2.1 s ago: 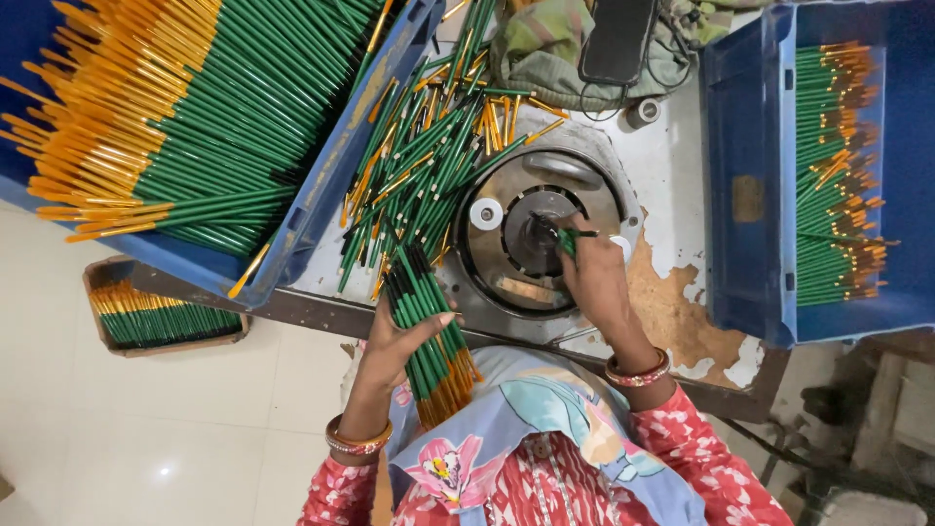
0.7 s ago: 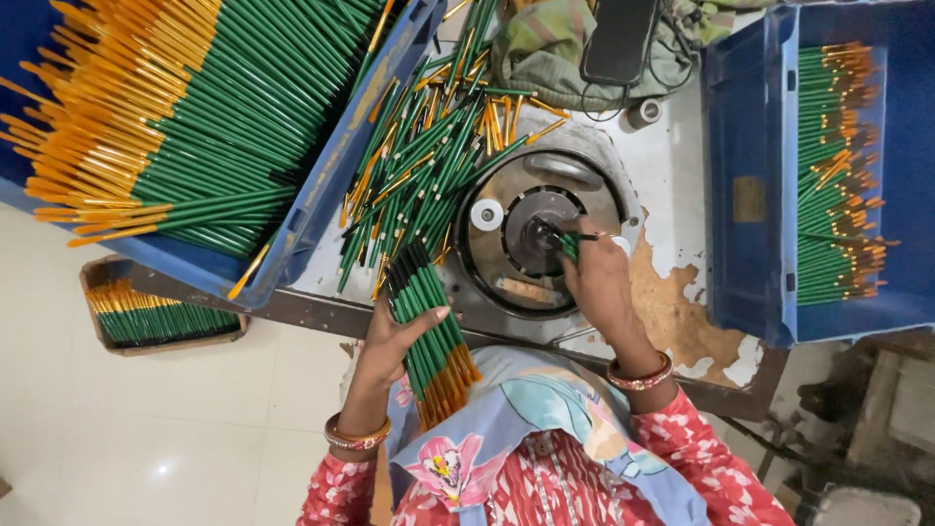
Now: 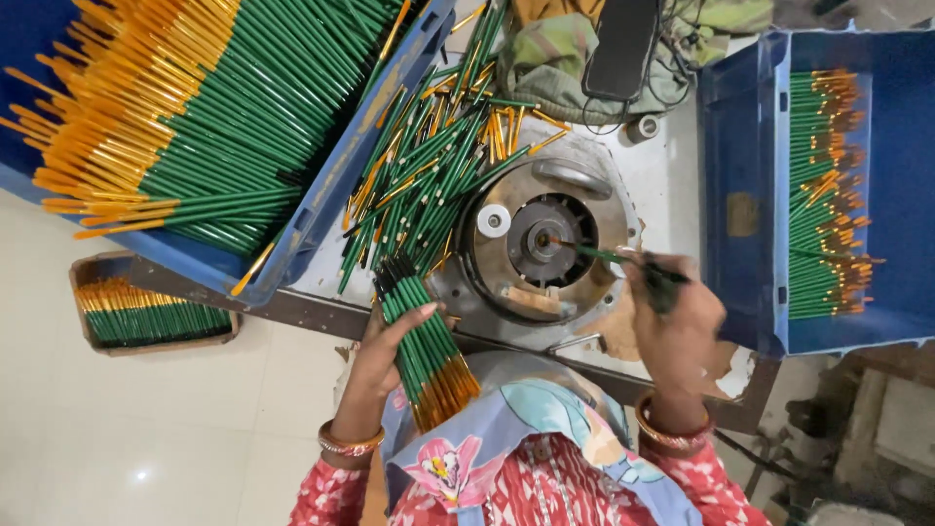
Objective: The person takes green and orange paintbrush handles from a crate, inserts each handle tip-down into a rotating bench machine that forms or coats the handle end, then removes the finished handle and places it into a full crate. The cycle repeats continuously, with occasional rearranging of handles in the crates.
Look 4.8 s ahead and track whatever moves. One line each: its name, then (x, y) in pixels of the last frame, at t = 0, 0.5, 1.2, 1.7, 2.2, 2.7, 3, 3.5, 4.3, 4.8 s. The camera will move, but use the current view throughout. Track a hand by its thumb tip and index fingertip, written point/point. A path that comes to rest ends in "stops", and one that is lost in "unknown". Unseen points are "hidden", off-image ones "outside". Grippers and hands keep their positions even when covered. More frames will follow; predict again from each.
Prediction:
small bunch of green and orange paintbrushes: (660, 285) (567, 248) (680, 263) (571, 254) (595, 256) (683, 288) (575, 257) (569, 247) (566, 267) (566, 253)
left hand: (425, 313)/(423, 294) (437, 308)/(430, 290) (437, 316)/(423, 288) (424, 309)/(421, 298) (446, 328)/(439, 304) (431, 315)/(429, 299) (438, 313)/(428, 298) (445, 321)/(435, 303) (432, 314)/(425, 297) (442, 320)/(434, 296)
right hand: (626, 271)/(636, 264) (568, 265)/(573, 238) (616, 271)/(622, 265) (574, 270)/(582, 236) (576, 266)/(581, 243) (628, 265)/(645, 259) (574, 277)/(575, 244) (565, 266)/(576, 238) (573, 268)/(572, 242) (560, 271)/(569, 240)

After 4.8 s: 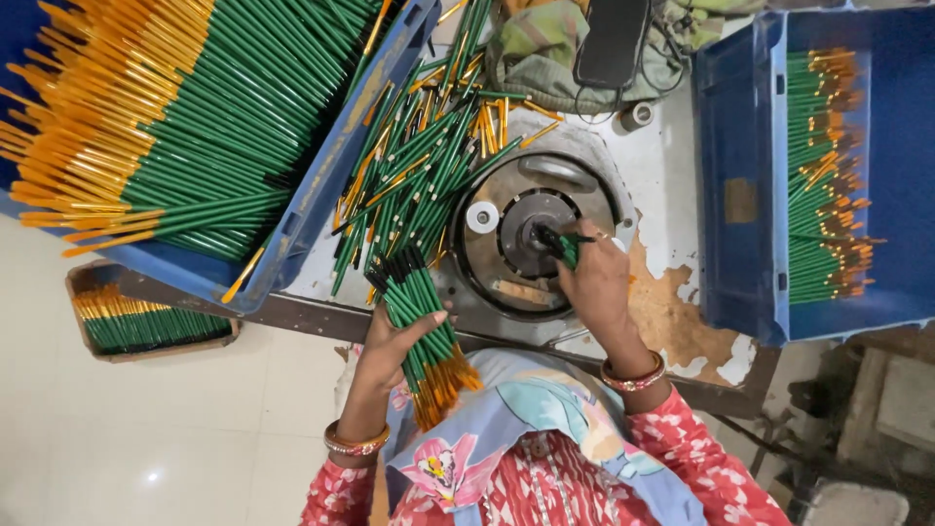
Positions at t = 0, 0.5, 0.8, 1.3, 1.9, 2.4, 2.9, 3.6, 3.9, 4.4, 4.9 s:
large bundle of green and orange paintbrushes: (421, 336) (432, 333) (419, 333) (428, 336) (437, 344) (424, 332) (430, 335) (458, 328) (465, 328) (441, 323) (405, 318)
small bunch of green and orange paintbrushes: (562, 244) (618, 271) (581, 248) (568, 247) (577, 299) (573, 252) (569, 244) (577, 277) (564, 278) (568, 290) (850, 258)
left hand: (439, 316)/(431, 293) (461, 318)/(449, 289) (427, 311)/(423, 297) (439, 311)/(433, 293) (464, 338)/(456, 311) (446, 310)/(434, 283) (455, 322)/(443, 293) (487, 339)/(479, 299) (498, 342)/(486, 301) (470, 320)/(453, 279) (418, 297)/(411, 273)
right hand: (557, 262)/(565, 231) (568, 286)/(578, 267) (590, 264)/(601, 236) (563, 259)/(573, 228) (545, 313)/(552, 293) (569, 268)/(578, 233) (569, 258)/(582, 225) (547, 255)/(547, 249) (548, 250)/(532, 247) (550, 271)/(540, 264) (812, 271)/(835, 253)

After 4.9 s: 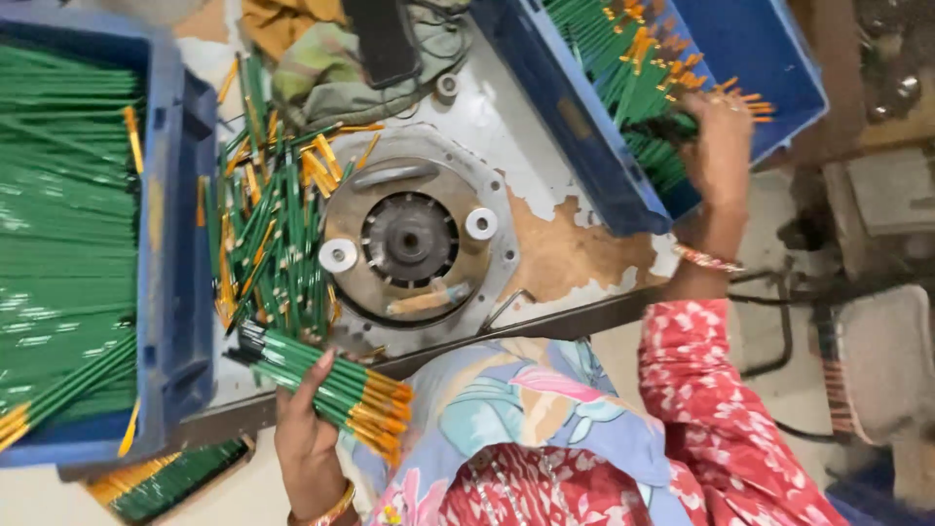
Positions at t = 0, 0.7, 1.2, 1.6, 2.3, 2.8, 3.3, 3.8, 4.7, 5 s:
large bundle of green and orange paintbrushes: (324, 383) (173, 427) (200, 421) (209, 399) (159, 399) (155, 411) (185, 400) (197, 395) (151, 423) (180, 408)
bare green brush handle: hidden hidden hidden hidden hidden hidden hidden (284, 377) (229, 451) (232, 459)
left hand: (324, 358)/(313, 339) (59, 402)/(74, 369) (96, 385)/(120, 366) (119, 362)/(137, 352) (54, 387)/(72, 366) (38, 396)/(50, 382) (90, 368)/(104, 358) (102, 358)/(118, 351) (122, 392)/(67, 386) (81, 389)/(97, 373)
right hand: (672, 148)/(680, 124) (431, 318)/(417, 303) (269, 404)/(246, 402) (288, 395)/(272, 388) (377, 337)/(375, 315) (266, 265)/(265, 240) (285, 427)/(242, 428) (277, 406)/(246, 402) (316, 420)/(325, 395) (295, 461)/(250, 464)

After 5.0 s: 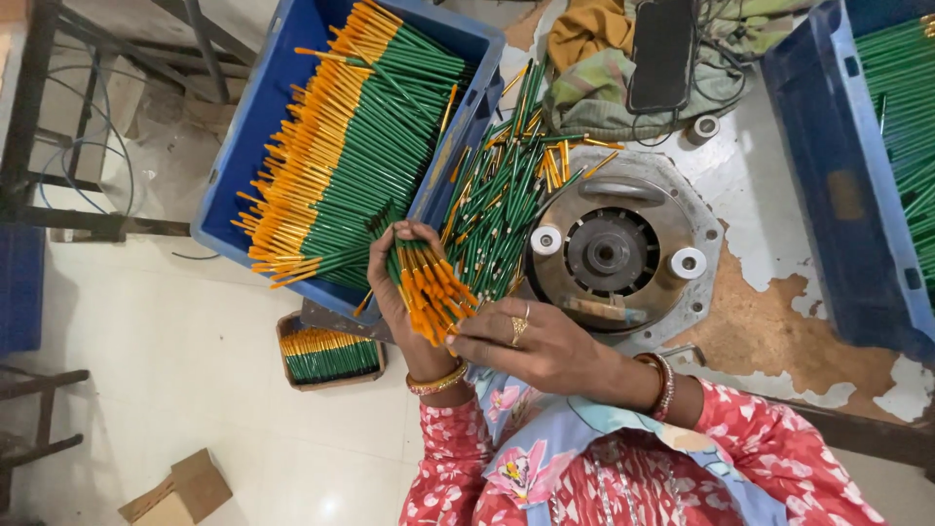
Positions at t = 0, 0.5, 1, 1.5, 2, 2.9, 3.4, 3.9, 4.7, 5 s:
large bundle of green and orange paintbrushes: (424, 283) (406, 292) (433, 285) (444, 285) (444, 278) (529, 353) (537, 341) (500, 342) (512, 347) (530, 341)
small bunch of green and orange paintbrushes: hidden hidden hidden hidden hidden hidden (622, 276) (651, 253) (627, 250) (598, 302)
bare green brush handle: (443, 333) (548, 219) hidden hidden hidden hidden hidden hidden hidden hidden
left hand: (383, 241)/(393, 235) (360, 248)/(371, 238) (389, 242)/(399, 241) (424, 248)/(435, 241) (416, 243)/(424, 236) (560, 343)/(562, 326) (564, 345)/(559, 340) (515, 322)/(509, 309) (531, 340)/(529, 326) (547, 347)/(540, 322)
right hand: (480, 359)/(457, 341) (601, 216)/(599, 201) (468, 291)/(453, 257) (490, 308)/(461, 286) (516, 292)/(510, 279) (502, 302)/(486, 291) (629, 266)/(630, 260) (654, 252)/(659, 249) (609, 253)/(605, 246) (595, 303)/(595, 294)

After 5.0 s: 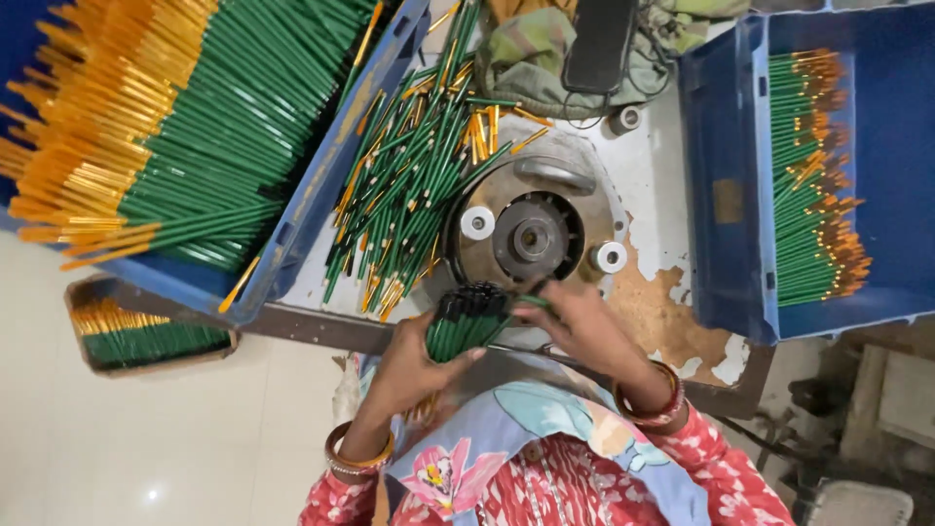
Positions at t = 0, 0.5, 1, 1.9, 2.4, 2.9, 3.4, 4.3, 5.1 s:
large bundle of green and orange paintbrushes: (456, 339) (368, 291) (436, 364) (412, 335) (427, 350) (427, 334) (424, 330) (426, 323) (431, 336)
small bunch of green and orange paintbrushes: (535, 301) (520, 246) (542, 296) (560, 252) (600, 257) (680, 283) (560, 246) (661, 276) (576, 248)
left hand: (475, 346)/(468, 317) (397, 280)/(385, 273) (470, 383)/(457, 373) (429, 315)/(425, 297) (457, 344)/(449, 327) (446, 316)/(439, 302) (438, 315)/(433, 303) (446, 313)/(438, 301) (453, 332)/(445, 308)
right hand: (532, 303)/(531, 292) (516, 257)/(528, 248) (519, 321)/(520, 310) (551, 253)/(559, 242) (568, 261)/(566, 251) (641, 254)/(642, 256) (558, 256)/(562, 236) (628, 256)/(629, 253) (567, 261)/(567, 241)

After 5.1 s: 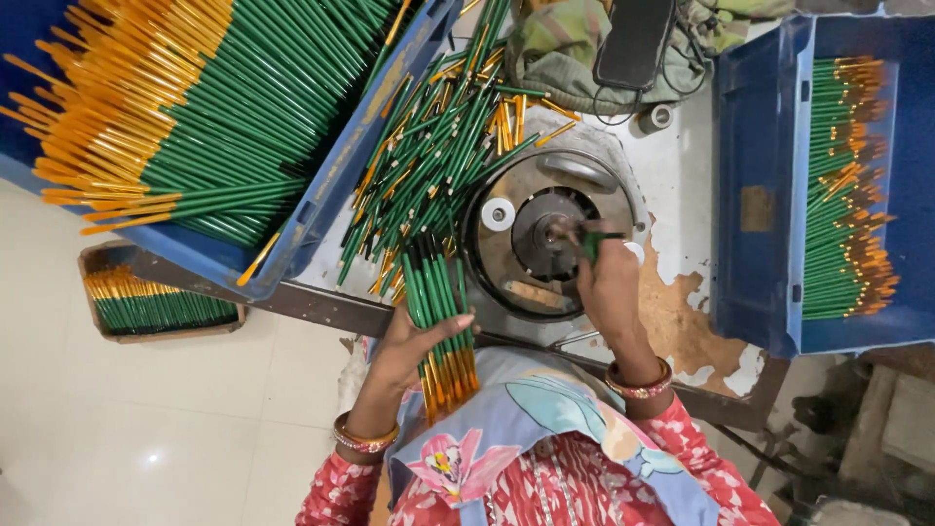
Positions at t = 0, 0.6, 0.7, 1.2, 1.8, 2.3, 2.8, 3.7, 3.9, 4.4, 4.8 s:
large bundle of green and orange paintbrushes: (440, 324) (434, 308) (431, 309) (432, 311) (445, 322) (445, 301) (435, 325) (440, 304) (437, 306) (450, 325) (451, 318)
small bunch of green and orange paintbrushes: (590, 243) (682, 277) (580, 249) (577, 246) (624, 279) (586, 243) (579, 245) (576, 245) (574, 247) (585, 244) (582, 254)
left hand: (462, 321)/(455, 297) (457, 303)/(449, 287) (454, 302)/(449, 291) (449, 296)/(444, 283) (475, 330)/(473, 310) (466, 301)/(458, 275) (458, 319)/(454, 300) (467, 306)/(458, 282) (458, 299)/(450, 280) (481, 340)/(473, 314) (480, 335)/(476, 324)
right hand: (580, 255)/(582, 236) (646, 252)/(650, 242) (592, 258)/(600, 239) (572, 254)/(579, 231) (593, 283)/(594, 271) (579, 257)/(584, 232) (576, 257)/(578, 231) (577, 262)/(580, 232) (573, 263)/(579, 233) (576, 250)/(583, 228) (579, 262)/(581, 238)

